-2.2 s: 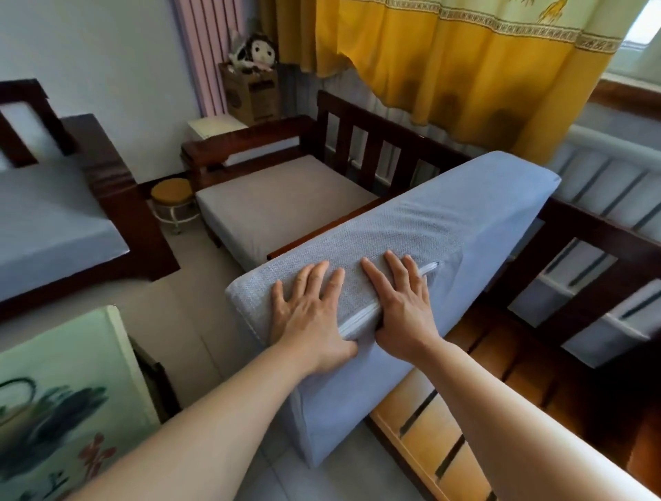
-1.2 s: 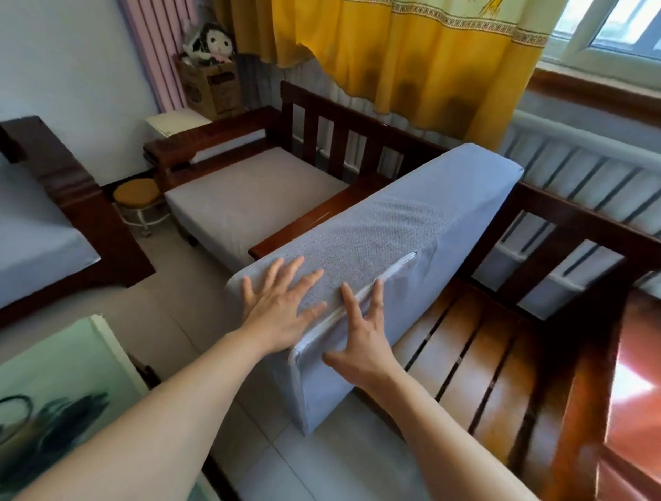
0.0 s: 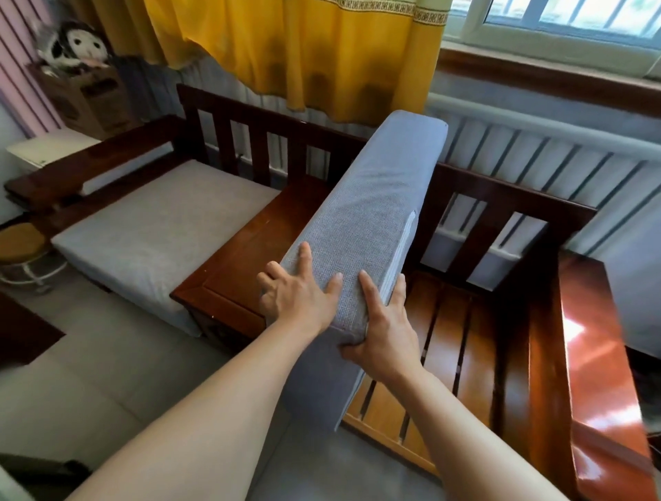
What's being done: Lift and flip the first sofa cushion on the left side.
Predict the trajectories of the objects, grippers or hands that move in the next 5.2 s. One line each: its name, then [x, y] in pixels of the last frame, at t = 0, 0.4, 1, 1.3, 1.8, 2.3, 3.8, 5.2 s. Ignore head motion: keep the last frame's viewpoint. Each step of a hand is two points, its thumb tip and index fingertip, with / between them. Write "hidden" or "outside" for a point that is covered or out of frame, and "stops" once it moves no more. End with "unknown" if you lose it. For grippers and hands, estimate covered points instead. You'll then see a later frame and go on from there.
blue-gray sofa cushion: [362, 253] [345, 244] [339, 238] [339, 241] [351, 260] [355, 269] [333, 269] [341, 257]
left hand: [338, 269]/[300, 237] [293, 250]/[264, 223] [249, 221]/[231, 210] [234, 224]/[217, 223] [229, 241]/[219, 252] [228, 255]/[220, 264] [288, 331]/[330, 299] [381, 176]/[394, 161]
right hand: [336, 344]/[363, 267] [295, 315]/[319, 248] [259, 279]/[274, 223] [247, 290]/[261, 223] [234, 300]/[244, 239] [232, 308]/[245, 246] [320, 359]/[336, 308] [383, 201]/[393, 195]

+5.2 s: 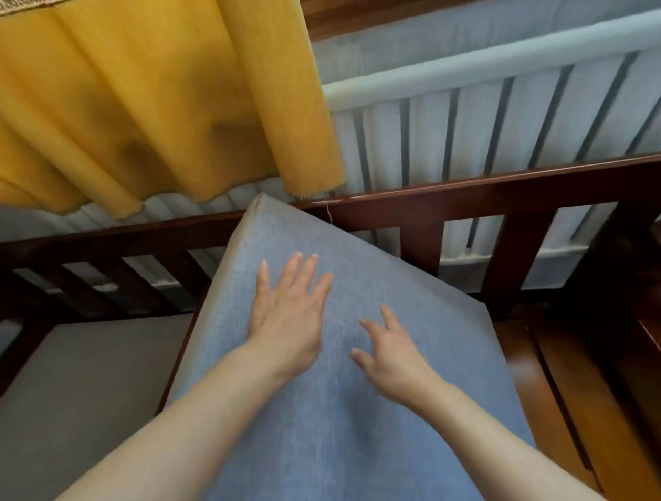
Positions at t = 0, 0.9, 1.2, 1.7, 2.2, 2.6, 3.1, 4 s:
left hand: [318, 304]/[328, 256] [394, 252]/[384, 222] [425, 272]/[413, 248] [482, 326]/[476, 298] [385, 369]/[361, 330] [273, 370]/[245, 317] [273, 461]/[253, 389] [536, 474]/[508, 413]
right hand: [349, 340]/[359, 306] [406, 261]/[415, 242] [439, 292]/[448, 273] [514, 333]/[521, 319] [457, 348]/[468, 320] [359, 289]/[374, 252] [330, 419]/[340, 369] [623, 437]/[632, 412]

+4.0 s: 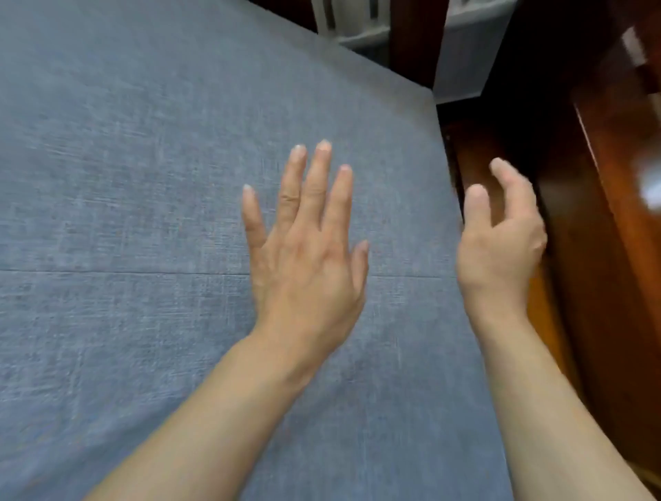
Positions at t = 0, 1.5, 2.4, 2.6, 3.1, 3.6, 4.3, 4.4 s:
blue-gray sofa cushion: [222, 263] [222, 263] [222, 263] [222, 263] [222, 263] [241, 270] [239, 256] [237, 258]
left hand: [351, 245]/[329, 180] [402, 436]/[385, 376] [353, 410]/[333, 338] [271, 451]/[242, 372] outside outside outside outside
right hand: [478, 194]/[502, 165] [404, 383]/[432, 341] [410, 349]/[437, 295] [285, 424]/[323, 343] outside outside outside outside

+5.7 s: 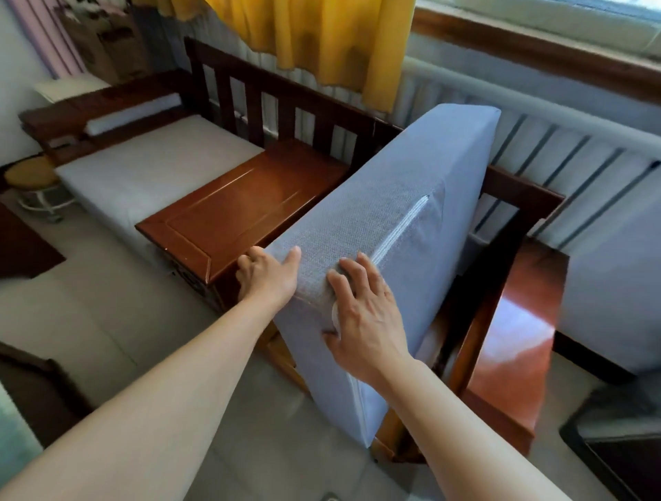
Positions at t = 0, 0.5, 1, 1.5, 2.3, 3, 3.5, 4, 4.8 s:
blue-gray sofa cushion: [387, 253] [403, 268] [446, 266] [449, 288] [390, 296] [341, 255] [335, 238] [338, 233] [369, 243]
left hand: [295, 245]/[257, 251] [330, 275]/[297, 268] [401, 283]/[357, 290] [421, 349]/[372, 358] [459, 479]/[443, 402] [252, 356]/[272, 295] [183, 307]/[226, 255] [337, 282]/[315, 215] [396, 345]/[361, 284]
right hand: [325, 337]/[331, 276] [363, 366]/[376, 327] [428, 409]/[442, 310] [471, 496]/[460, 382] [481, 473]/[443, 361] [300, 383]/[317, 290] [293, 305]/[271, 259] [363, 263]/[330, 216] [408, 287]/[399, 258]

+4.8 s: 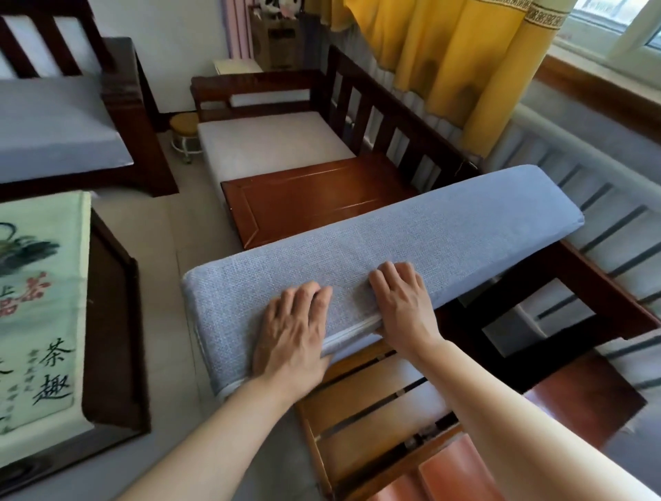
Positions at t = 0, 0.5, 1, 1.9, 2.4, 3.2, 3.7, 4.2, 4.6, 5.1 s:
blue-gray sofa cushion: [382, 269] [451, 321] [441, 347] [410, 284] [410, 286] [429, 285] [419, 278] [425, 293] [413, 307] [414, 329]
left hand: [332, 363]/[323, 292] [345, 421]/[361, 405] [355, 425]/[389, 353] [373, 351]/[378, 277] [375, 360]/[380, 285] [389, 284]/[338, 269] [379, 281]/[330, 259] [392, 312]/[342, 268] [310, 438]/[340, 353] [325, 432]/[347, 360]
right hand: [378, 320]/[376, 287] [419, 368]/[423, 367] [430, 387]/[412, 335] [431, 304]/[421, 257] [437, 303]/[432, 258] [436, 302]/[429, 266] [430, 299]/[417, 259] [406, 347]/[388, 287] [399, 335]/[396, 291] [380, 391]/[408, 355]

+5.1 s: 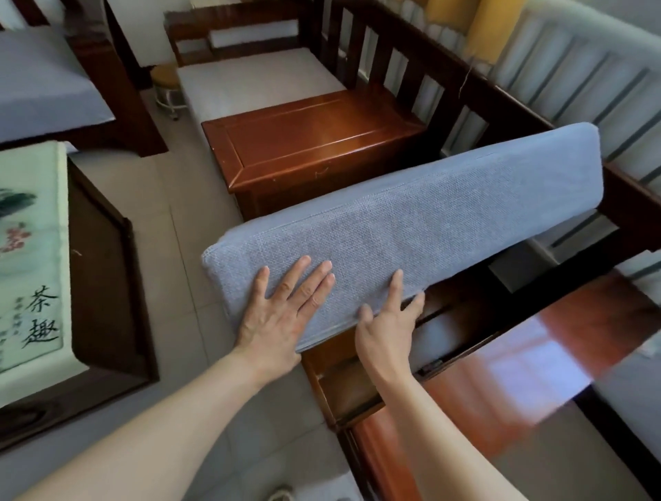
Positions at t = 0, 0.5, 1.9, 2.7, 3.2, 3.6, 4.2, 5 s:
blue-gray sofa cushion: [403, 232] [357, 236] [362, 225] [388, 251] [387, 272] [386, 279] [387, 281] [371, 265]
left hand: [307, 348]/[324, 264] [307, 346]/[335, 267] [387, 294]/[388, 309] [400, 355]/[402, 357] [400, 381]/[399, 375] [396, 379]/[395, 371] [399, 379]/[396, 372] [349, 377]/[381, 396]
right hand: [367, 304]/[398, 265] [345, 301]/[381, 268] [376, 295]/[398, 325] [359, 310]/[385, 350] [368, 346]/[373, 383] [370, 362]/[367, 390] [371, 366]/[368, 392] [328, 389]/[350, 421]

